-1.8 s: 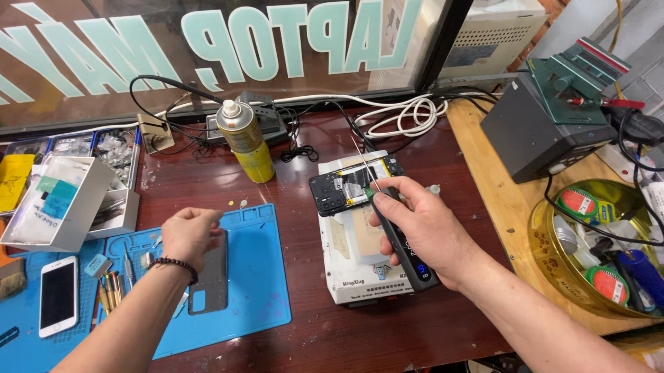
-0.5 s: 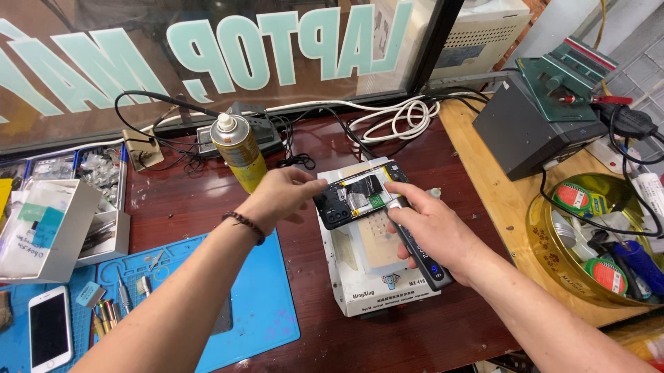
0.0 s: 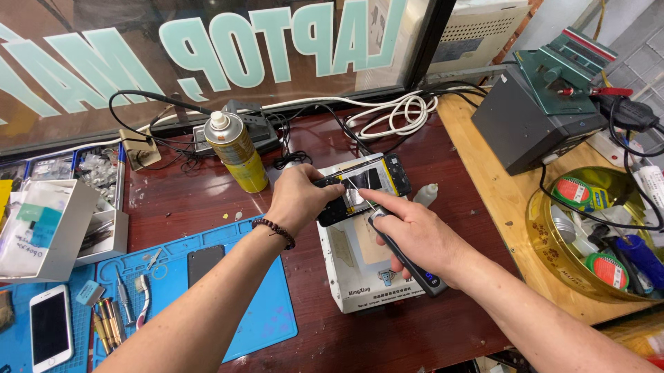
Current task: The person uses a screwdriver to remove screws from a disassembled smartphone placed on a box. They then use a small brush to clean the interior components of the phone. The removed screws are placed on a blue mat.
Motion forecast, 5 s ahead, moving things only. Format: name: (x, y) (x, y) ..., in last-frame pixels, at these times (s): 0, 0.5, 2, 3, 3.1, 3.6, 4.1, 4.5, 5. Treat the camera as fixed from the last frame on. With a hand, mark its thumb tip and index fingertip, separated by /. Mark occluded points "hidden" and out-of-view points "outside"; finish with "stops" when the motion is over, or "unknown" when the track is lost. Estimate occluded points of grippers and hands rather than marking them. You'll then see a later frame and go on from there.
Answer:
left hand: (342, 190)/(323, 188) (339, 189)/(327, 185) (340, 187)/(338, 171) (339, 188)/(336, 172) (339, 188)/(335, 173) (339, 188)/(344, 167) stops
right hand: (372, 221)/(358, 193) (380, 220)/(369, 192) (388, 215)/(374, 188) (379, 220)/(370, 190) (379, 219)/(369, 190) (380, 219)/(370, 191) (380, 219)/(371, 189) (383, 218)/(375, 188) (385, 213)/(378, 188)

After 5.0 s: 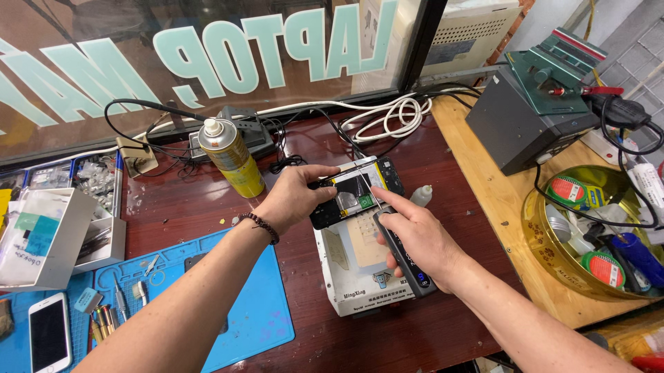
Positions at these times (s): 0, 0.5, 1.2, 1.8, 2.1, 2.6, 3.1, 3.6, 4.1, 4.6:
black electric screwdriver tool: (400, 250) (399, 250) (400, 248) (400, 247) (401, 249) (408, 250) (416, 246) (422, 237) stops
right hand: (381, 216)/(374, 191) (381, 216)/(377, 190) (382, 214)/(379, 189) (386, 212)/(381, 188) (385, 214)/(380, 186) (389, 217)/(378, 192) (395, 209)/(384, 186) (398, 205)/(390, 184) stops

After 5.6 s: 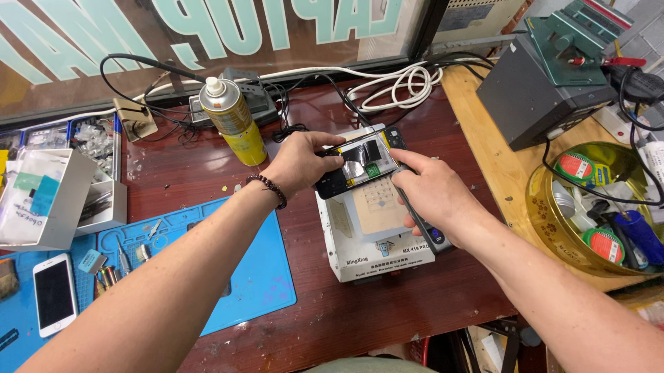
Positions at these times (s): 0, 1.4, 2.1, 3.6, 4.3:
black electric screwdriver tool: (418, 216) (417, 206) (420, 213) (420, 203) (427, 195)
disassembled black smartphone: (360, 163) (354, 161) (353, 164) (346, 157) (348, 161)
left hand: (341, 163)/(343, 143) (335, 161)/(338, 143) (334, 162)/(340, 146) (328, 155)/(332, 135) (331, 163)/(334, 143)
right hand: (396, 178)/(389, 152) (396, 172)/(387, 151) (399, 179)/(392, 155) (397, 172)/(388, 147) (401, 162)/(391, 141)

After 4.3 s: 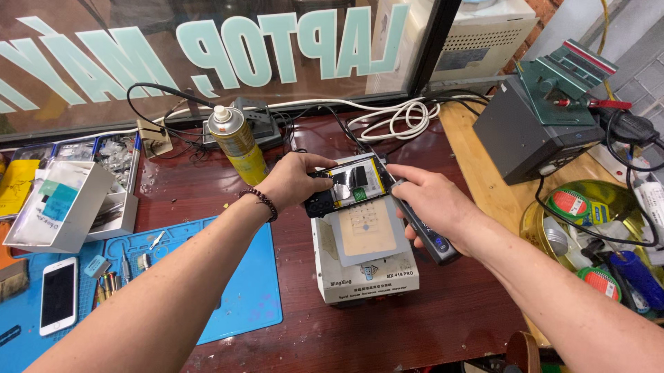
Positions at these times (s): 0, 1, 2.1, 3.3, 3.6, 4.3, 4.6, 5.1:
black electric screwdriver tool: (420, 222) (429, 214) (415, 233) (410, 229) (409, 233) (410, 216) (416, 225) (414, 228)
left hand: (331, 186)/(336, 168) (328, 190)/(333, 170) (372, 201)/(347, 171) (373, 198)/(351, 175) stops
right hand: (395, 188)/(388, 169) (406, 181)/(399, 159) (387, 202)/(378, 180) (383, 197)/(377, 176) (385, 200)/(381, 176) (390, 177)/(385, 155) (388, 193)/(382, 172) (390, 197)/(383, 175)

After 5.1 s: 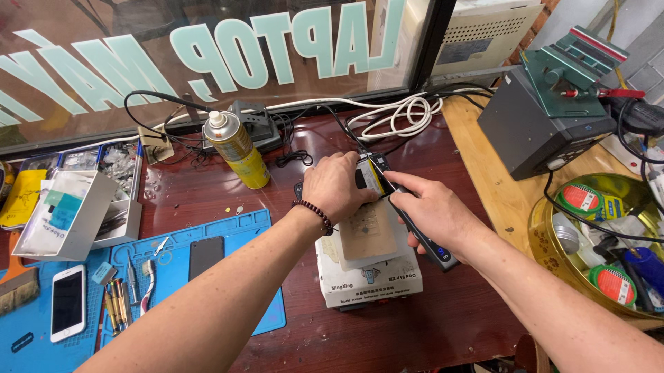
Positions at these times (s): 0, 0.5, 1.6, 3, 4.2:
black electric screwdriver tool: (418, 227) (420, 225) (422, 229) (422, 214) (341, 258)
left hand: (376, 197)/(354, 174) (376, 197)/(353, 172) (376, 197)/(355, 172) (362, 148)/(350, 155) (253, 218)/(260, 221)
right hand: (392, 197)/(385, 174) (391, 193)/(386, 172) (395, 198)/(388, 176) (408, 173)/(384, 159) (298, 242)/(298, 232)

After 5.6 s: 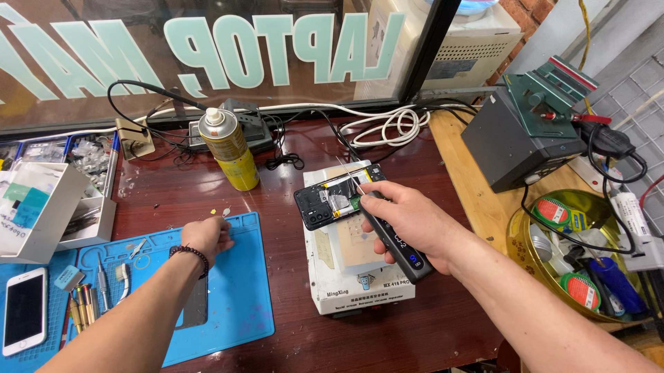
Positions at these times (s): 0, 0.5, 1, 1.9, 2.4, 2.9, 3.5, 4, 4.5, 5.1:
black electric screwdriver tool: (393, 233) (395, 233) (417, 227) (418, 231) (423, 232) (419, 234) (418, 235) (416, 238) stops
left hand: (224, 222)/(226, 227) (226, 208)/(227, 223) (245, 177)/(239, 183) (359, 204)/(339, 171) (355, 204)/(336, 173) (354, 203)/(337, 171) (355, 204)/(346, 166) (355, 205)/(346, 164) (355, 205)/(355, 156) (353, 206)/(358, 160)
right hand: (360, 198)/(357, 194) (362, 196)/(359, 191) (396, 189)/(391, 181) (397, 197)/(384, 179) (404, 200)/(388, 180) (400, 202)/(382, 181) stops

